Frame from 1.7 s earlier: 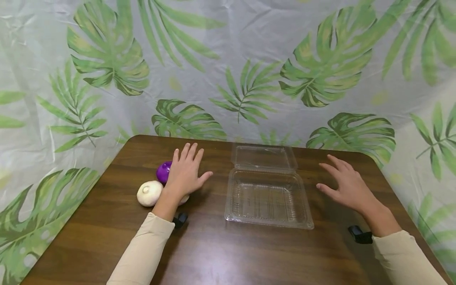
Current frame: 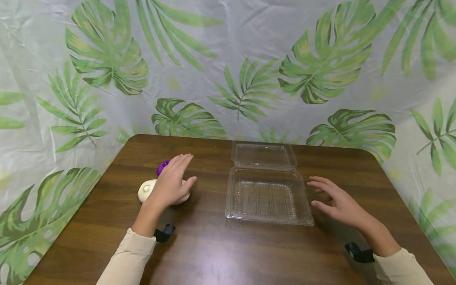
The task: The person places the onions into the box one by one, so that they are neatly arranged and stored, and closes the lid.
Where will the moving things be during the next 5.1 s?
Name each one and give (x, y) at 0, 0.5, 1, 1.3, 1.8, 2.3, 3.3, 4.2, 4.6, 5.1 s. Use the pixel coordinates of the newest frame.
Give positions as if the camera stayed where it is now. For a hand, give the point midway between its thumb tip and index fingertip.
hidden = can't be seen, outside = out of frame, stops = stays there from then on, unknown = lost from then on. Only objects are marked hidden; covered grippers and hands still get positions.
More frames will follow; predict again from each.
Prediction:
white onion: (150, 192) (150, 192) (150, 192) (150, 192) (150, 192) (152, 190) (151, 192) (147, 189) (147, 179) (169, 177)
left hand: (197, 166) (186, 163) (174, 168) (168, 173) (158, 184) (157, 188) (156, 191) (153, 186) (153, 178) (175, 178)

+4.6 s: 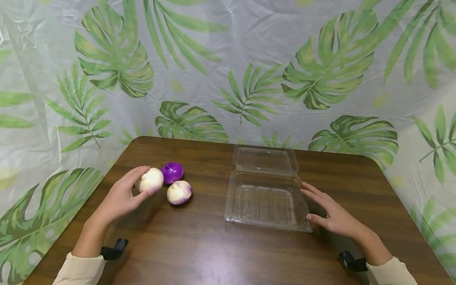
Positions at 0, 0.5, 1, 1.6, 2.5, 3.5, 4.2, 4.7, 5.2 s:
white onion: (150, 180) (172, 179) (200, 177) (225, 180) (246, 178) (264, 189) (270, 191) (273, 194) (275, 197)
left hand: (156, 180) (177, 180) (205, 178) (230, 179) (252, 177) (271, 186) (276, 189) (280, 193) (283, 196)

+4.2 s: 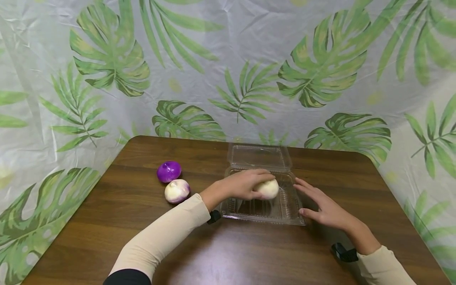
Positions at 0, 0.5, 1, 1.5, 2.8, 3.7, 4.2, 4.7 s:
white onion: (266, 188) (270, 191) (272, 195) (275, 195) (276, 191) stops
left hand: (273, 186) (276, 190) (279, 194) (282, 194) (280, 190) (281, 190) (276, 188) (247, 188)

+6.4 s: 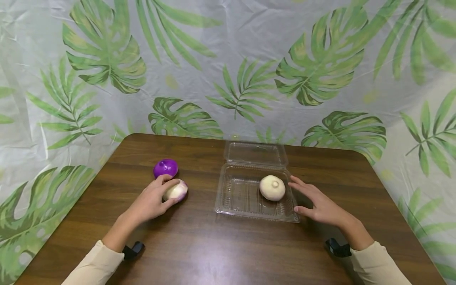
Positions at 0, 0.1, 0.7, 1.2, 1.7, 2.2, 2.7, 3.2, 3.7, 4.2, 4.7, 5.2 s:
white onion with purple streaks: (175, 191) (177, 192) (181, 196) (182, 196) (182, 193) (192, 183) (215, 185) (228, 190) (238, 193) (239, 193) (242, 194) (243, 198)
left hand: (183, 190) (185, 191) (186, 194) (186, 195) (186, 193) (197, 187) (220, 190) (233, 195) (242, 196) (244, 195) (246, 196) (247, 198)

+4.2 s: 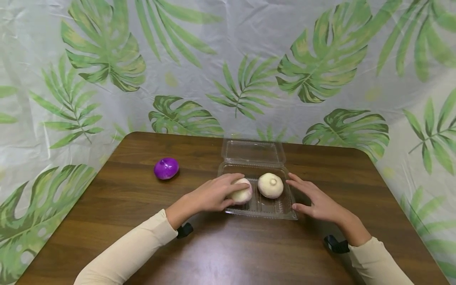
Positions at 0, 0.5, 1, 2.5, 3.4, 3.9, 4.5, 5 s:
white onion with purple streaks: (240, 192) (243, 193) (244, 196) stops

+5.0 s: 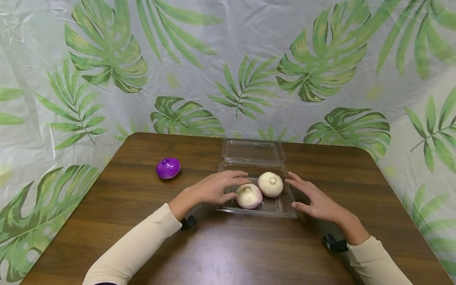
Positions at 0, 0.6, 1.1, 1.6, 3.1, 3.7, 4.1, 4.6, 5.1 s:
purple onion: (168, 168) (168, 168) (168, 168) (169, 168) (168, 167) (187, 165) (206, 174) (216, 180) (225, 182)
left hand: (246, 188) (200, 162) (170, 159) (175, 164) (176, 166) (193, 167) (212, 178) (220, 186) (230, 187)

